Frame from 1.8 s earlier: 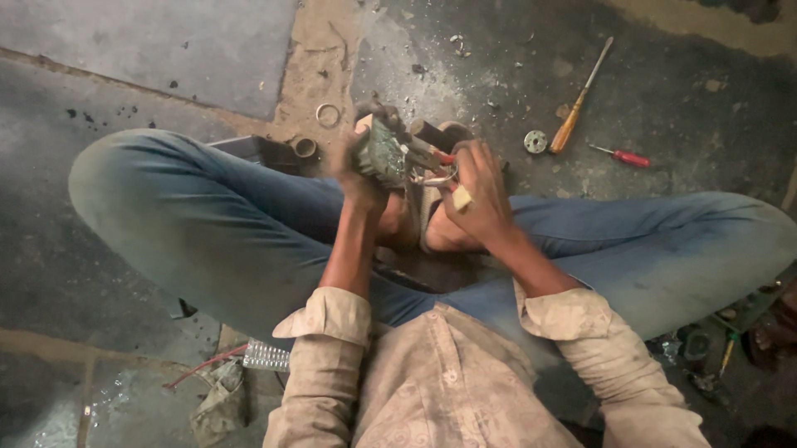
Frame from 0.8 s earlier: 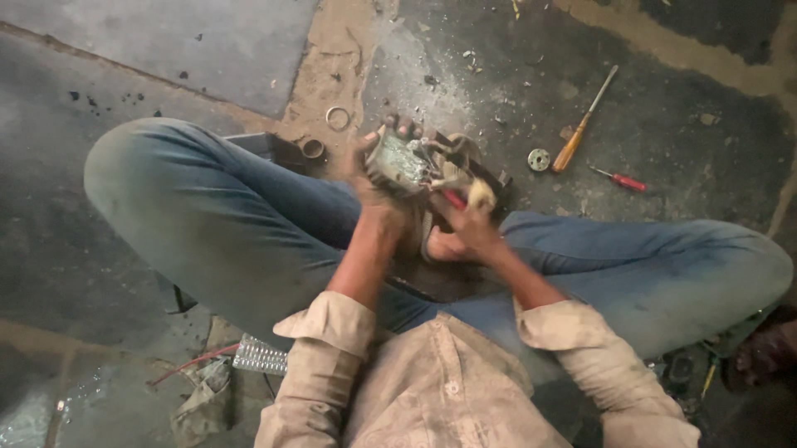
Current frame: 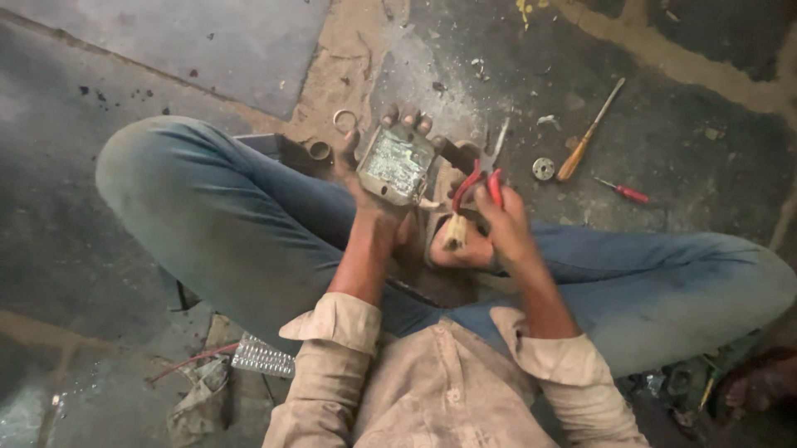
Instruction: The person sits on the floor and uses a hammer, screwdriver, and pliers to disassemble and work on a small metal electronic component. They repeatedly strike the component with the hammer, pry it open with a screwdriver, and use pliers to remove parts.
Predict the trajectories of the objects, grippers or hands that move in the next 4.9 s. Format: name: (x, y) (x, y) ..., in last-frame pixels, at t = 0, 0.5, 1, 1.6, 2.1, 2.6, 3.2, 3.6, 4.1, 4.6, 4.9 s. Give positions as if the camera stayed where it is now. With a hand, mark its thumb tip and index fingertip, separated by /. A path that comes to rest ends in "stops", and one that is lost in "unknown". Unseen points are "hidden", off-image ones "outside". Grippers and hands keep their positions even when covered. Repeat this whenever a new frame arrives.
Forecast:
finned metal electronic module: (396, 164) (395, 187) (412, 194) (436, 205) (446, 170) (463, 189) (475, 205) (468, 200) (448, 181) (436, 176) (430, 175)
red-handled pliers: (483, 172) (476, 230) (479, 237) (491, 257) (464, 246) (474, 253) (486, 265) (477, 266) (490, 219) (483, 208) (472, 206)
wire bundle with cream connector: (453, 225) (414, 278) (406, 280) (463, 294) (504, 190) (509, 189) (534, 186) (528, 198) (513, 130) (486, 115) (481, 111)
left hand: (349, 133)/(389, 119) (350, 140)/(392, 150) (405, 147)/(431, 166) (428, 151)/(458, 164) (425, 155)/(445, 139) (452, 161)/(471, 159) (476, 170)/(496, 175) (462, 164)/(484, 159) (442, 142)/(464, 144) (430, 142)/(397, 143) (419, 144)/(396, 143)
right hand: (479, 187)/(465, 184) (475, 246)/(474, 225) (478, 255)/(483, 244) (487, 271)/(488, 262) (469, 255)/(456, 247) (477, 265)/(469, 271) (498, 276)/(478, 276) (481, 292)/(465, 279) (496, 247)/(506, 219) (498, 231)/(500, 212) (480, 225)/(489, 208)

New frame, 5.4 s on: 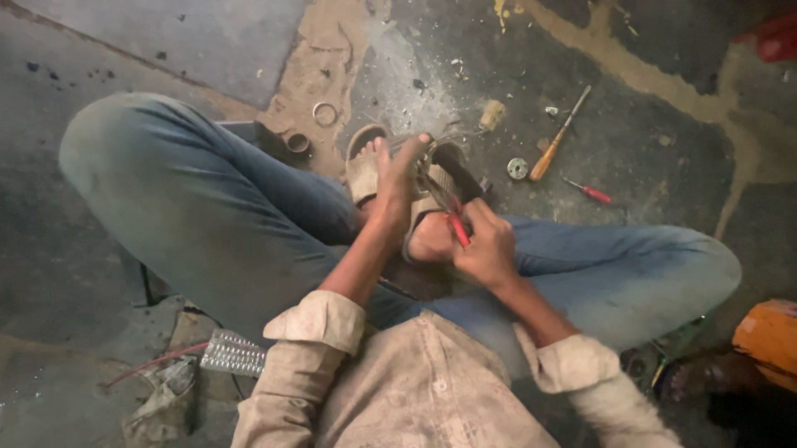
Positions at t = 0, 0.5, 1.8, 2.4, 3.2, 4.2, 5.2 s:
finned metal electronic module: (421, 168) (423, 175) (428, 180) (437, 175) (414, 158) (424, 149) (452, 204)
red-handled pliers: (453, 214) (446, 221) (441, 224) (479, 231) (464, 228) (450, 219) (419, 241)
wire bundle with cream connector: (483, 121) (495, 143) (468, 118) (456, 116) (430, 99) (428, 105) (441, 117)
left hand: (418, 140)/(377, 138) (434, 151)/(399, 135) (419, 140)/(445, 146) (420, 145)/(448, 139) (397, 129)/(419, 119) (434, 150)/(420, 132) (419, 170)/(464, 178)
right hand: (452, 225)/(464, 222) (449, 243)/(451, 217) (450, 278)/(436, 262) (480, 288)/(466, 277) (450, 241)/(460, 231) (441, 228)/(455, 210) (455, 275)/(438, 295)

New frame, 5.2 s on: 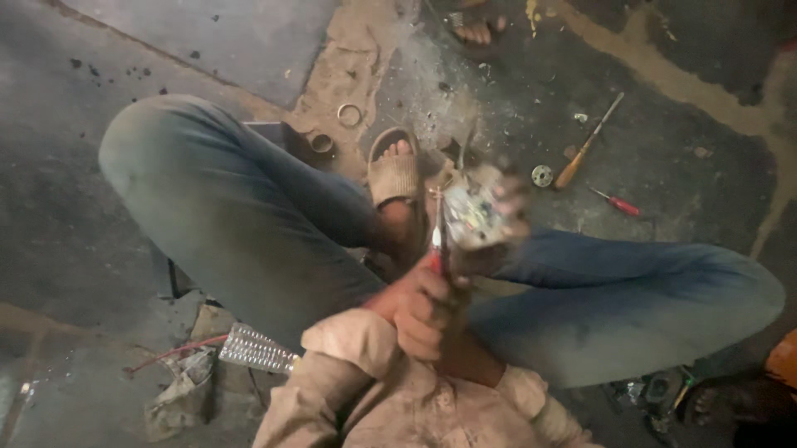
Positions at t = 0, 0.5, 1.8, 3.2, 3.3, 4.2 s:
finned metal electronic module: (473, 212) (460, 177) (461, 180) (413, 92) (414, 113) (431, 149)
red-handled pliers: (438, 249) (554, 210) (519, 219) (529, 160) (535, 167) (536, 213)
wire bundle with cream connector: (466, 124) (605, 139) (498, 138) stops
left hand: (441, 176)/(487, 186) (426, 153)/(465, 143) (421, 146)/(470, 142) (446, 89)/(399, 43) (443, 111)/(408, 69) (457, 130)/(445, 118)
right hand: (473, 286)/(456, 304) (558, 226)/(528, 238) (520, 209)/(504, 207) (527, 146)/(516, 153) (533, 149)/(522, 156) (569, 167)/(597, 182)

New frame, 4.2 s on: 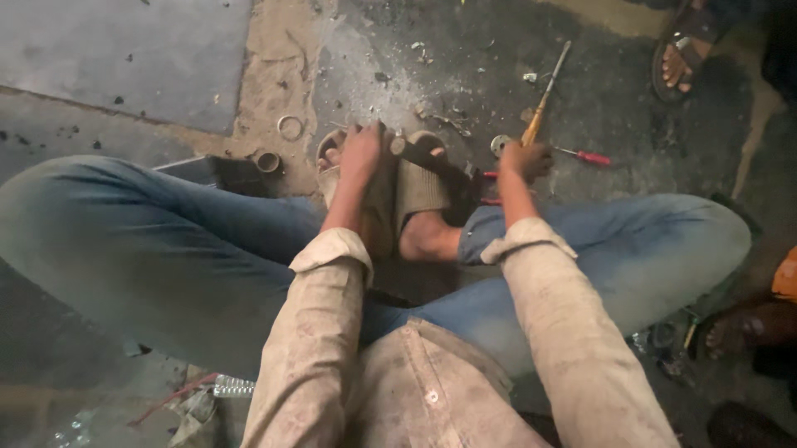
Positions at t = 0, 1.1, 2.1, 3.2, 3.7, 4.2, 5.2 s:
finned metal electronic module: (377, 143) (388, 157) hidden hidden hidden hidden hidden
long yellow-handled screwdriver: (540, 109) (556, 105) (359, 98) (397, 110) (402, 123) (411, 128) (417, 130)
hammer with dark handle: (436, 165) (436, 165) (414, 167) (572, 181) (550, 179) (514, 192) (498, 166)
left hand: (399, 119)/(385, 109) (394, 155)/(388, 144) (342, 86)/(382, 76) (390, 86)/(419, 115) (405, 91)/(414, 122) (412, 103)/(423, 127) (445, 109)/(435, 93)
right hand: (525, 131)/(557, 140) (561, 83)/(574, 99) (431, 148)/(397, 157) (537, 215)/(545, 213) (517, 225)/(521, 213) (494, 230)/(499, 217) (494, 219)/(510, 191)

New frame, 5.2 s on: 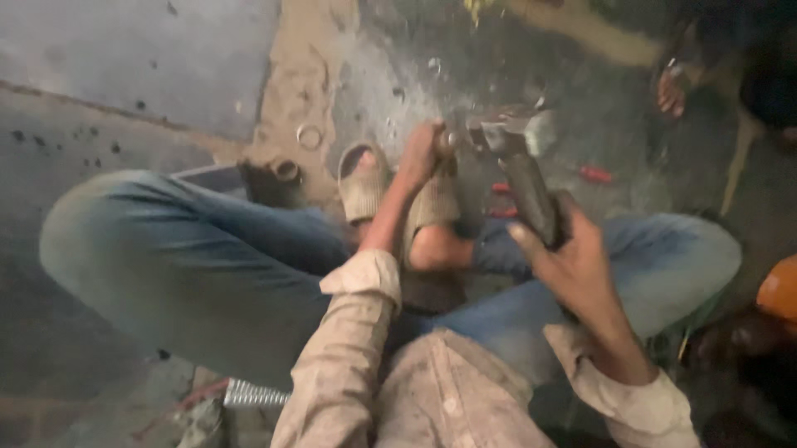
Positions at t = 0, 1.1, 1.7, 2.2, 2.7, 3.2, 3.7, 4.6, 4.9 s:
finned metal electronic module: hidden hidden hidden hidden hidden (407, 154) (400, 135) (419, 120) (418, 119)
long yellow-handled screwdriver: (445, 143) (446, 140) (455, 141) (454, 144) (451, 147) (434, 161) (463, 173) (465, 162) (465, 161)
hammer with dark handle: (526, 180) (579, 155) (646, 182) (637, 168) (525, 184) (468, 216) stops
left hand: (465, 124)/(454, 108) (462, 147)/(457, 106) (460, 124)/(462, 103) (461, 131)/(465, 111) (468, 127)/(461, 104) (477, 164)/(462, 129) (376, 92)/(405, 93) (406, 87)/(419, 81) (406, 86)/(418, 83)
right hand: (522, 230)/(535, 204) (548, 194)/(577, 185) (651, 243)/(617, 236) (655, 192)/(605, 219) (533, 177)/(508, 204) (480, 182)/(465, 185) (507, 213)/(487, 198) (478, 198)/(496, 195) (479, 199)/(497, 197)

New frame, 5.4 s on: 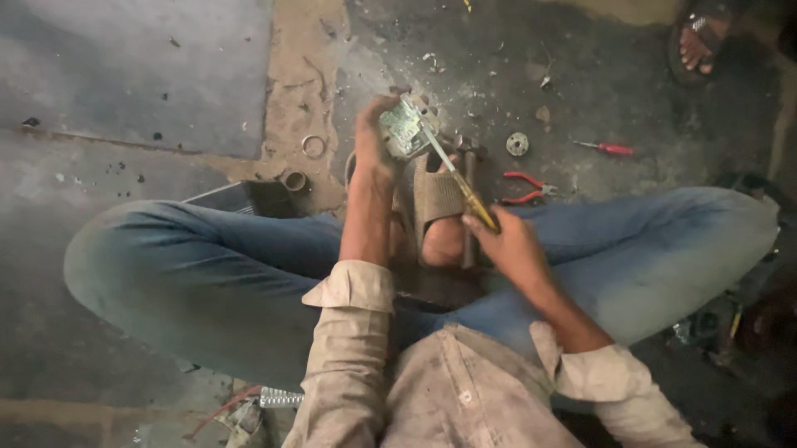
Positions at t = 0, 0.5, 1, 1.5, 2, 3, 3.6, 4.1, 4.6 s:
finned metal electronic module: (406, 126) (362, 117) (391, 117) (386, 127) (408, 145) (405, 167) hidden hidden hidden
long yellow-handled screwdriver: (460, 182) (454, 202) (474, 193) (474, 194) (475, 193) (459, 170) (461, 135) stops
hammer with dark handle: (470, 203) (470, 203) (470, 203) (470, 203) (470, 203) (470, 203) (470, 203) (490, 206) (620, 176)
left hand: (389, 99)/(403, 90) (334, 90)/(346, 81) (379, 97)/(386, 90) (378, 96)/(389, 106) (426, 139)/(408, 144) (420, 166)/(419, 166) (452, 109)/(469, 131) (457, 113)/(466, 117) (464, 126)/(460, 137)
right hand: (467, 223)/(483, 225) (471, 250)/(485, 249) (485, 234)/(496, 236) (487, 233)/(494, 239) (487, 233)/(493, 237) (476, 185)/(481, 161) (481, 83)/(474, 94) (460, 172)/(463, 176) (585, 185)/(604, 171)

